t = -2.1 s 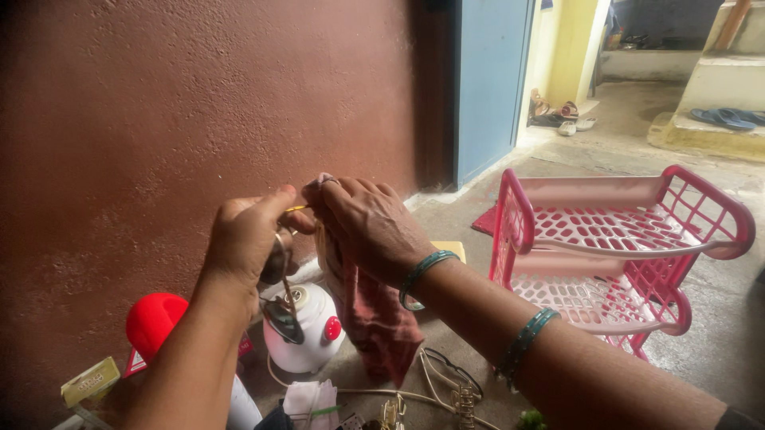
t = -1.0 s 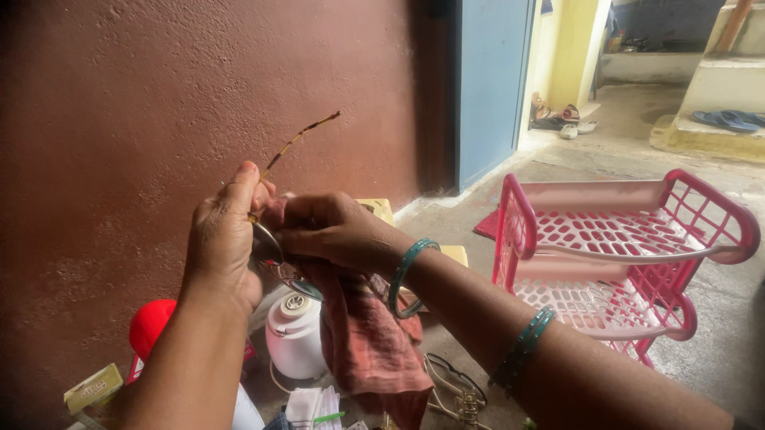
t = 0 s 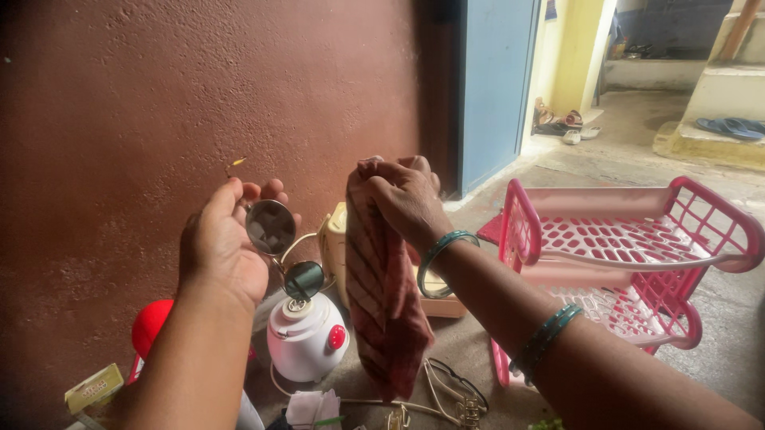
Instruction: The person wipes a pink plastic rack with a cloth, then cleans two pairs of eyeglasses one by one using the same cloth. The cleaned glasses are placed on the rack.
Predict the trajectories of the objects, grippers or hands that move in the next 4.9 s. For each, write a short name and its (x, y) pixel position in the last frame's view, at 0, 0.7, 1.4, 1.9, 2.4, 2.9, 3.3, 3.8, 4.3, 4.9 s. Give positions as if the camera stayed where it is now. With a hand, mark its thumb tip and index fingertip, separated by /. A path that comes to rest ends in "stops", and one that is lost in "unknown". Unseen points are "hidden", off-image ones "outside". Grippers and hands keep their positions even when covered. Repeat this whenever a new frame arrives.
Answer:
round metal-framed sunglasses: (285, 251) (298, 251) hidden hidden hidden hidden hidden hidden (283, 202) (276, 225)
red checked cloth: (385, 287) (361, 322) (350, 318) (330, 310) (338, 312) (322, 311) (342, 315) (331, 314) (332, 300) (360, 287)
left hand: (234, 181)/(247, 189) (261, 173)/(275, 182) (259, 178)/(287, 179) (248, 179)/(280, 172) (267, 181)/(302, 179) (257, 172)/(295, 171) (253, 176)/(287, 177) (237, 182)/(267, 179) (256, 162)/(275, 165) (192, 174)/(212, 174)
right hand: (372, 181)/(363, 170) (324, 210)/(304, 189) (284, 219)/(276, 199) (303, 240)/(278, 200) (290, 209)/(284, 200) (292, 223)/(279, 212) (299, 249)/(282, 218) (292, 216)/(284, 216) (325, 177)/(309, 183) (324, 203)/(311, 203)

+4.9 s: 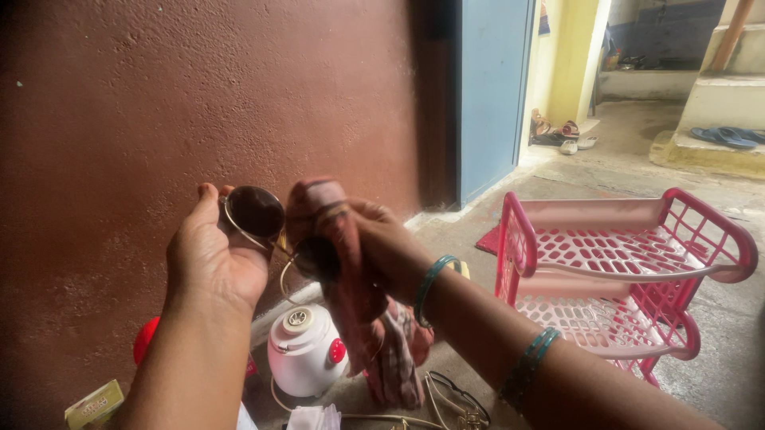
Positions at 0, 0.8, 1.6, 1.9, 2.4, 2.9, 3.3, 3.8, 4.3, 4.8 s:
round metal-framed sunglasses: (282, 236) (259, 224) (251, 225) (255, 224) (252, 236) (240, 215) (230, 198) (234, 218) (214, 221) (238, 186)
red checked cloth: (365, 299) (345, 324) (347, 327) (354, 332) (387, 307) (338, 327) (328, 328) (305, 316) (320, 322) (330, 306)
left hand: (200, 187)/(220, 187) (209, 185)/(253, 180) (188, 190)/(238, 188) (189, 193)/(235, 189) (174, 177)/(222, 182) (226, 163)/(289, 157) (172, 171)/(232, 150) (181, 168)/(244, 151) (148, 179)/(213, 157) (248, 164)/(283, 183)
right hand: (330, 215)/(316, 216) (288, 228)/(287, 252) (290, 249)/(286, 254) (296, 215)/(304, 234) (332, 212)/(340, 215) (278, 231)/(263, 174) (259, 268)/(246, 207) (291, 225)/(270, 225) (286, 270)/(263, 235) (300, 220)/(286, 214)

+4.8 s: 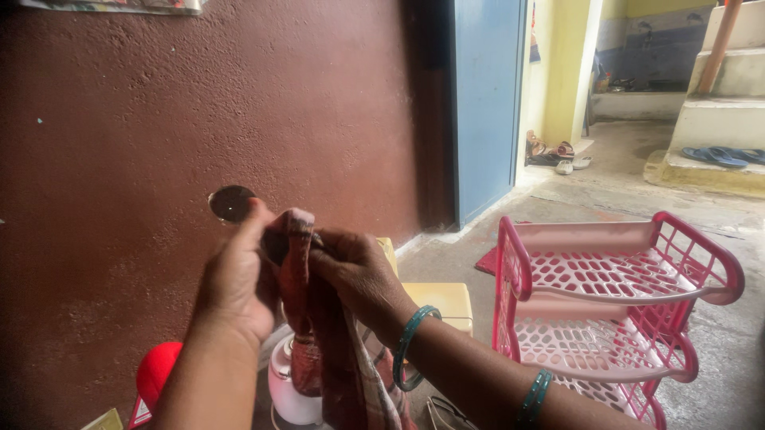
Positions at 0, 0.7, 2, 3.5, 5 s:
round metal-framed sunglasses: (249, 220) (288, 234) (301, 220) (295, 241) (257, 321)
red checked cloth: (335, 334) (353, 332) (362, 327) (399, 332) (407, 328)
left hand: (258, 199)/(291, 215) (302, 211)/(324, 232) (269, 206)/(303, 245) (293, 224)/(304, 207) (242, 231)/(248, 246)
right hand: (306, 250)/(293, 244) (338, 221)/(326, 222) (332, 217)/(326, 218) (339, 226)/(339, 233) (369, 226)/(356, 224)

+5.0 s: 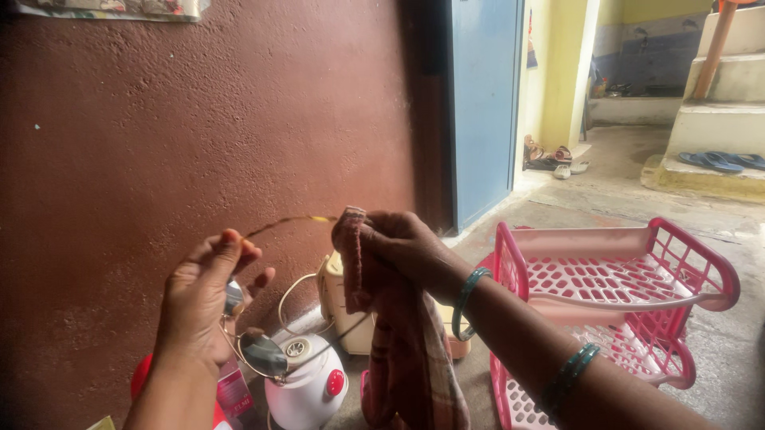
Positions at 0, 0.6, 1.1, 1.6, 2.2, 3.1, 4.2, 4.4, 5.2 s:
round metal-framed sunglasses: (249, 328) (247, 327) (265, 307) (265, 300) (279, 266) (333, 234) (455, 231) (470, 241) (511, 231)
red checked cloth: (400, 334) (408, 307) (401, 344) (370, 364) (392, 349) (422, 334) (504, 338) (506, 342) (543, 343)
left hand: (235, 238)/(241, 253) (183, 252)/(196, 263) (200, 262)/(211, 263) (200, 275)/(213, 265) (229, 242)/(244, 238) (282, 224)/(299, 241) (440, 243)/(433, 248) (457, 258)/(449, 265) (512, 260)/(494, 264)
right hand: (362, 233)/(349, 230) (407, 191)/(394, 205) (327, 279)/(332, 214) (290, 317)/(294, 210) (320, 263)/(308, 242) (368, 215)/(371, 218) (444, 224)/(446, 250) (457, 241)/(459, 255) (491, 232)/(499, 249)

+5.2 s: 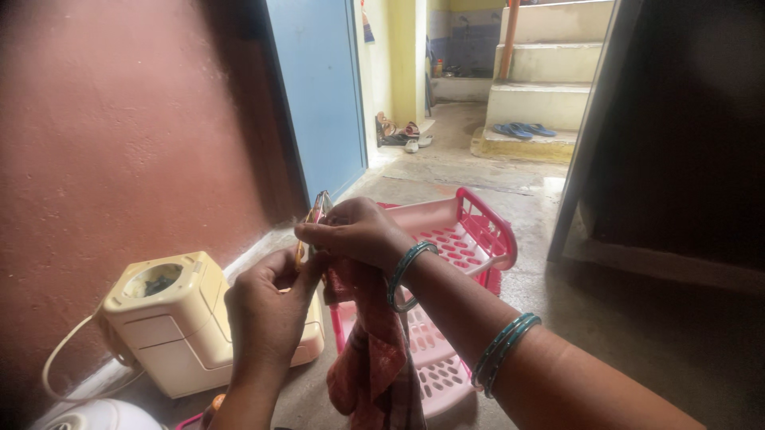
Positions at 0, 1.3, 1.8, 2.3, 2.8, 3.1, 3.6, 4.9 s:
round metal-framed sunglasses: (314, 227) (345, 254) (344, 263) (344, 262) (349, 266) (353, 270) (361, 277) (361, 277)
red checked cloth: (371, 340) (392, 343) (398, 347) (399, 349) (378, 336) (322, 338) (237, 392) outside
left hand: (324, 259)/(313, 265) (351, 297)/(339, 242) (356, 291)/(324, 245) (350, 292)/(313, 264) (313, 294)/(316, 274) (208, 266)/(244, 249) (104, 309)/(134, 292) outside
right hand: (301, 229)/(320, 245) (348, 258)/(341, 258) (336, 263)/(350, 258) (338, 259)/(356, 258) (287, 212)/(311, 225) (231, 225)/(261, 227) (128, 306)/(156, 281) outside

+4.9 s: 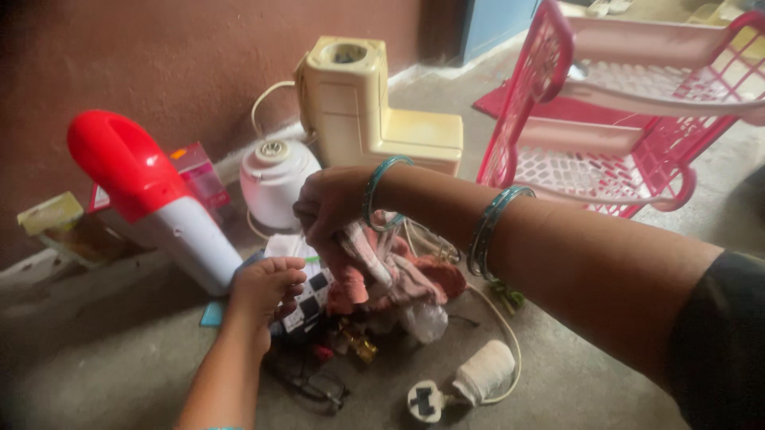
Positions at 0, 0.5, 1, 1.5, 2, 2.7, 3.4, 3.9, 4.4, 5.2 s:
red checked cloth: (382, 272) (390, 280) (395, 271) (393, 269) (390, 269) (391, 274) (410, 232) (473, 170) (471, 149) (434, 143)
black-framed eyeglasses: (311, 382) (311, 382) (311, 382) (311, 382) (311, 382) (319, 338) (354, 107) outside outside outside
left hand: (302, 275)/(304, 266) (313, 338)/(310, 328) (305, 368)/(319, 335) (304, 358)/(318, 342) (312, 366)/(311, 350) (309, 347)/(310, 334) (303, 121)/(316, 108) (360, 26)/(373, 15) outside (319, 18)/(321, 11)
right hand: (315, 241)/(320, 228) (316, 320)/(313, 315) (332, 320)/(330, 316) (334, 325)/(334, 321) (330, 325)/(334, 320) (330, 338)/(348, 317) (369, 142)/(372, 141) (436, 32)/(422, 37) outside/(426, 10) outside

